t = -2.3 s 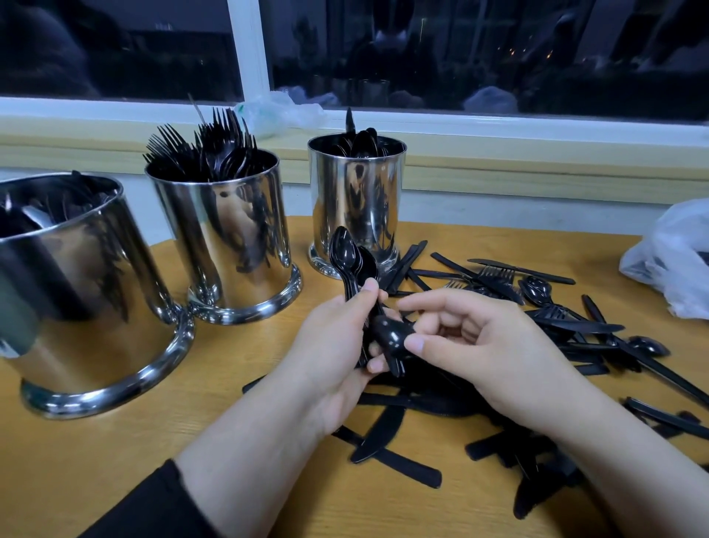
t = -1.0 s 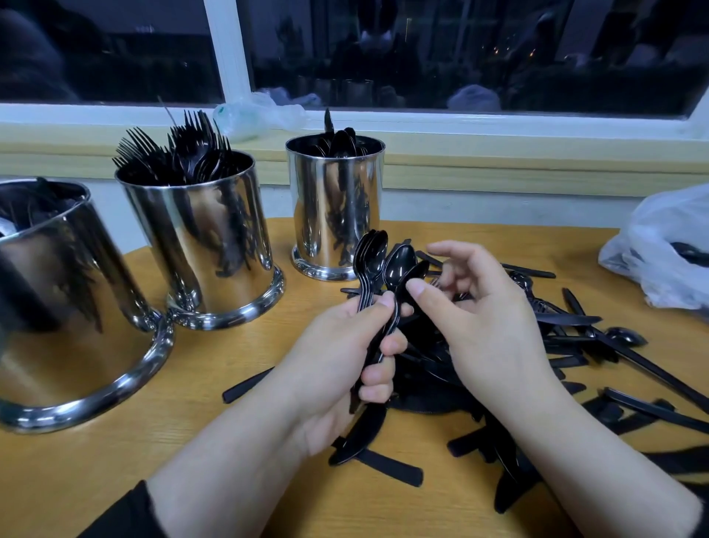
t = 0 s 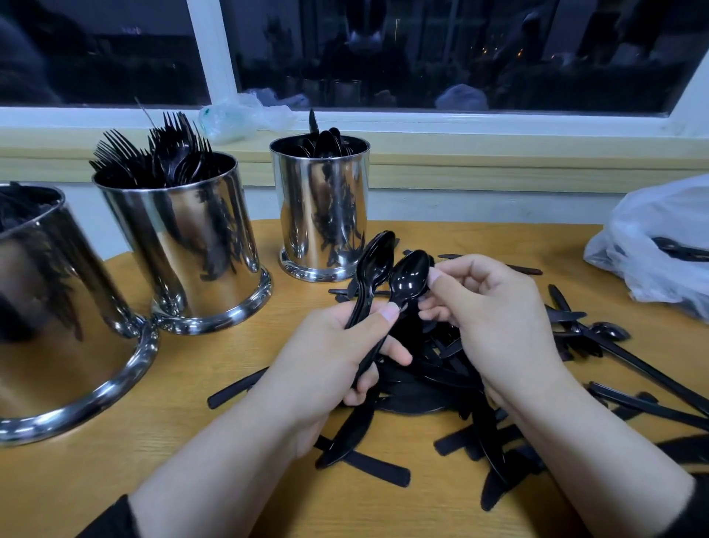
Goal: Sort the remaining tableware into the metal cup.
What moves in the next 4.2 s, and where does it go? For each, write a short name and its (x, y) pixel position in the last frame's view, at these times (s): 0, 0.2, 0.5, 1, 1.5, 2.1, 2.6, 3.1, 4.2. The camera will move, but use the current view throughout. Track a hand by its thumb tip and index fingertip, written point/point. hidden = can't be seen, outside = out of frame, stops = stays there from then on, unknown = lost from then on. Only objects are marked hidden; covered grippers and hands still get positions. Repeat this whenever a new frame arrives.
bunch of black plastic spoons: (379, 302) (376, 301) (380, 303) (390, 316) (392, 292) (336, 60) (321, 136) hidden hidden
left hand: (394, 301)/(405, 315) (395, 304)/(406, 318) (374, 278)/(404, 314) (389, 291)/(421, 322) (394, 303)/(402, 329) (255, 216)/(282, 220) (260, 221)/(284, 231) (324, 256)/(340, 271) (412, 312)/(427, 308)
right hand: (434, 271)/(428, 278) (420, 269)/(409, 280) (419, 271)/(407, 280) (411, 275)/(402, 287) (420, 272)/(407, 262) (368, 5)/(357, 5) (317, 131)/(324, 121) (441, 242)/(434, 249) (479, 369)/(450, 353)

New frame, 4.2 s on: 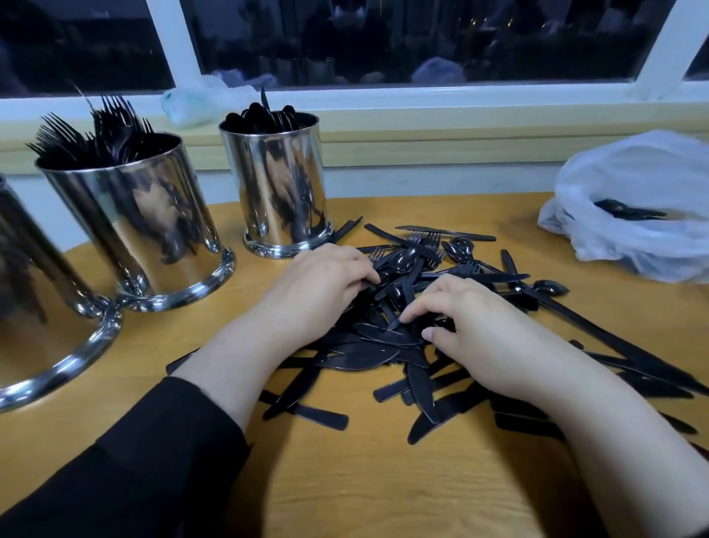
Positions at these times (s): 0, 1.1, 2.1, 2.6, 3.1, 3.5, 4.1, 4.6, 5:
bunch of black plastic knives: hidden (253, 301) (256, 291) (257, 289) (282, 303) (300, 322) (204, 276) (195, 279) (252, 314)
black plastic knife: hidden hidden (327, 372) (312, 371) (312, 363) (309, 314) (216, 261) (216, 259) (275, 300)
black plastic knife: hidden hidden hidden hidden hidden hidden (285, 358) (286, 329) (288, 315)
left hand: (362, 280)/(378, 275) (257, 296)/(285, 290) (266, 283)/(284, 321) (256, 283)/(255, 336) (277, 301)/(301, 319) (296, 317)/(314, 351) (212, 276)/(226, 318) (203, 271)/(217, 314) (263, 313)/(281, 341)
right hand: (419, 326)/(393, 314) (343, 362)/(328, 338) (337, 358)/(333, 344) (323, 380)/(328, 363) (320, 354)/(318, 355) (353, 302)/(325, 299) (308, 371)/(302, 340) (327, 314)/(317, 316) (314, 304)/(299, 281)

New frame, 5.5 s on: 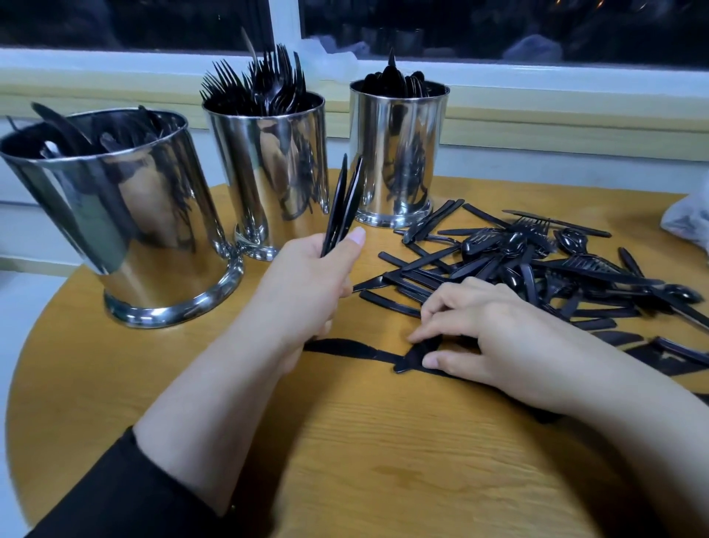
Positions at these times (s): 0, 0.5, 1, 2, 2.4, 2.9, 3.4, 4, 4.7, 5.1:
bunch of black plastic knives: (335, 235) (339, 235) (339, 233) (344, 238) (325, 231) (323, 231) (331, 232) (385, 253) (486, 278) (498, 279)
black plastic knife: (382, 356) (382, 356) (382, 356) (382, 356) (392, 369) (404, 349) (457, 251) (394, 276) hidden hidden
black plastic knife: (421, 351) (414, 346) (410, 303) (373, 222) (348, 214) (347, 213) hidden hidden hidden hidden
left hand: (360, 228)/(342, 268) (359, 230)/(366, 266) (357, 232)/(365, 270) (368, 240)/(355, 277) (345, 228)/(344, 264) (343, 227)/(346, 262) (346, 227)/(361, 259) (404, 240)/(408, 281) (516, 281)/(488, 310) (522, 288)/(500, 314)
right hand: (419, 358)/(396, 338) (407, 352)/(382, 338) (423, 291)/(405, 297) (421, 343)/(420, 336) (407, 372)/(422, 371) (410, 349)/(426, 353) (469, 259)/(465, 279) (532, 221)/(527, 269) (572, 340)/(601, 354) (536, 353)/(567, 371)

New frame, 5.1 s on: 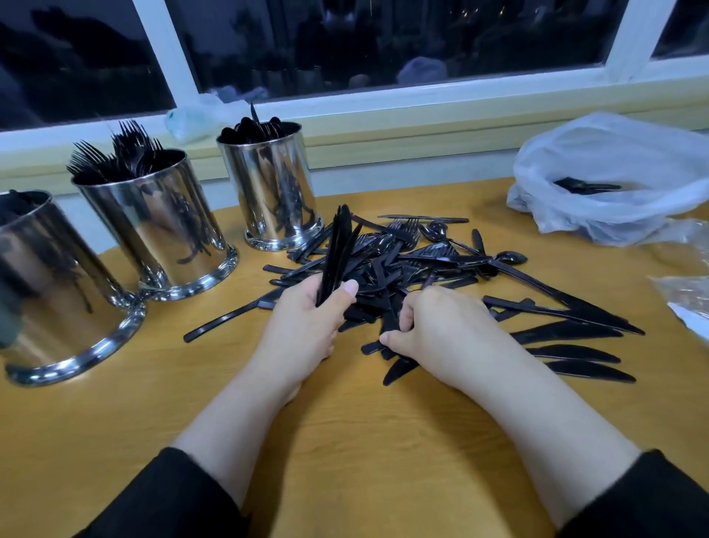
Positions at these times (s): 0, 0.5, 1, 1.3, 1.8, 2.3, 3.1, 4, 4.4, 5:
bunch of black plastic knives: (332, 277) (322, 273) (335, 279) (351, 288) (380, 289) (385, 291) (380, 285) (373, 294) (382, 301) (392, 305)
black plastic knife: (390, 324) (407, 251) (392, 298) hidden hidden hidden hidden hidden hidden hidden
black plastic knife: hidden hidden hidden (520, 338) (520, 338) (516, 347) (428, 309) (420, 311) (407, 300) hidden
left hand: (352, 280)/(341, 304) (337, 278)/(347, 297) (345, 281)/(366, 287) (365, 295)/(372, 306) (405, 295)/(401, 311) (408, 299)/(403, 319) (398, 292)/(410, 307) (399, 302)/(410, 313) (417, 324)/(418, 318) (416, 321)/(411, 331)
right hand: (380, 330)/(407, 339) (442, 249)/(432, 251) (421, 290)/(417, 294) (472, 255)/(462, 248) (514, 319)/(511, 317) (509, 344)/(503, 339) (433, 305)/(435, 309) (471, 265)/(465, 262) (442, 252)/(436, 242) (557, 360)/(554, 348)

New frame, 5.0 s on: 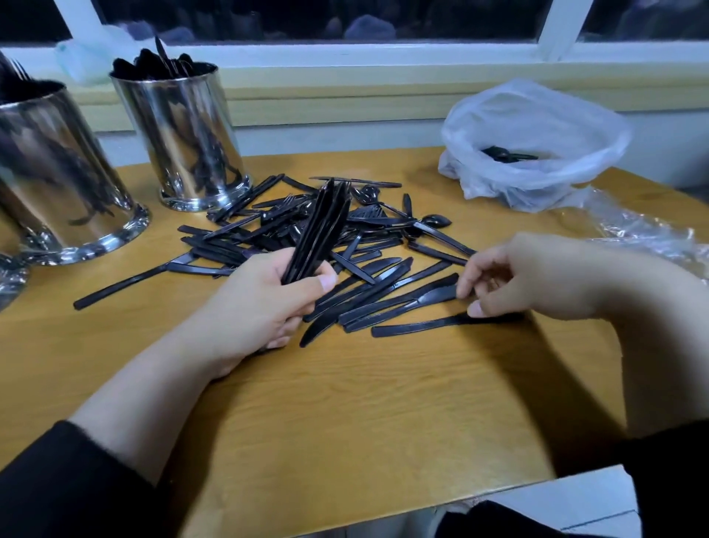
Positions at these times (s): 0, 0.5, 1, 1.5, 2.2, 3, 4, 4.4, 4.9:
bunch of black plastic knives: (307, 261) (302, 261) (291, 249) (294, 247) (302, 254) (302, 256) (301, 252) (270, 237) (285, 246)
black plastic knife: (449, 322) (444, 319) (389, 300) (364, 278) hidden hidden hidden hidden hidden
black plastic knife: (410, 306) (410, 306) (410, 306) (410, 306) (410, 301) (402, 317) (330, 258) hidden hidden
left hand: (331, 277)/(326, 287) (328, 277)/(329, 285) (318, 260)/(316, 275) (316, 257)/(325, 274) (323, 267)/(315, 283) (322, 269)/(315, 283) (326, 267)/(311, 300) (303, 250)/(295, 258) (313, 261)/(302, 274)
right hand: (463, 312)/(461, 300) (455, 326)/(455, 309) (419, 277)/(417, 276) (389, 267)/(373, 275) (440, 292)/(428, 278) (415, 315)/(409, 305) (342, 239)/(343, 220) (395, 239)/(386, 242) (419, 291)/(405, 276)

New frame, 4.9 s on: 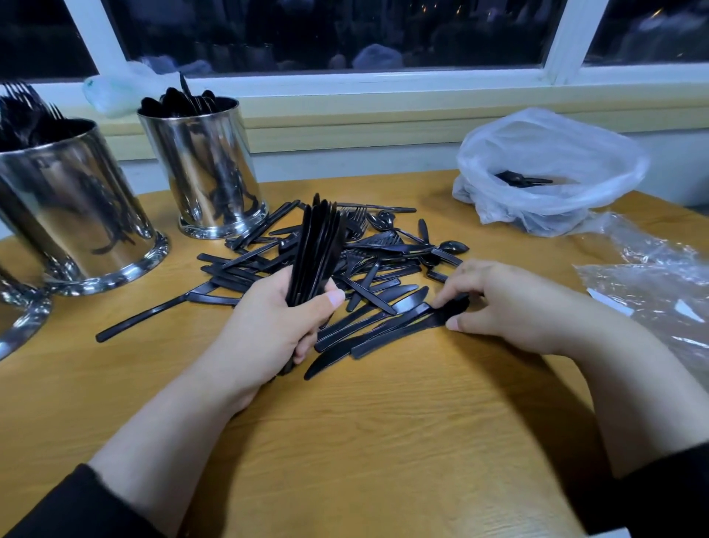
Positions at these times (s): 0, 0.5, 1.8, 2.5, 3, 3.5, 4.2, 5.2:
bunch of black plastic knives: (308, 280) (300, 278) (278, 271) (256, 263) (231, 253) (302, 263) (281, 263) (296, 270)
black plastic knife: (415, 326) (411, 346) (292, 251) hidden hidden hidden hidden hidden
black plastic knife: (363, 338) (363, 338) (363, 338) (355, 354) (361, 299) (326, 267) (293, 261) hidden
black plastic knife: hidden hidden hidden hidden (380, 339) (380, 339) (414, 345) (337, 287)
left hand: (335, 294)/(324, 309) (331, 285)/(319, 305) (309, 262)/(295, 294) (284, 249)/(274, 280) (257, 239)/(253, 259) (335, 247)/(339, 269) (300, 238)/(305, 261) (335, 252)/(340, 275)
right hand: (441, 322)/(426, 306) (431, 332)/(432, 328) (377, 340)/(368, 337) (378, 350)/(380, 347) (392, 312)/(381, 301) (335, 295)/(339, 305) (419, 346)/(424, 342) (355, 281)/(362, 302)

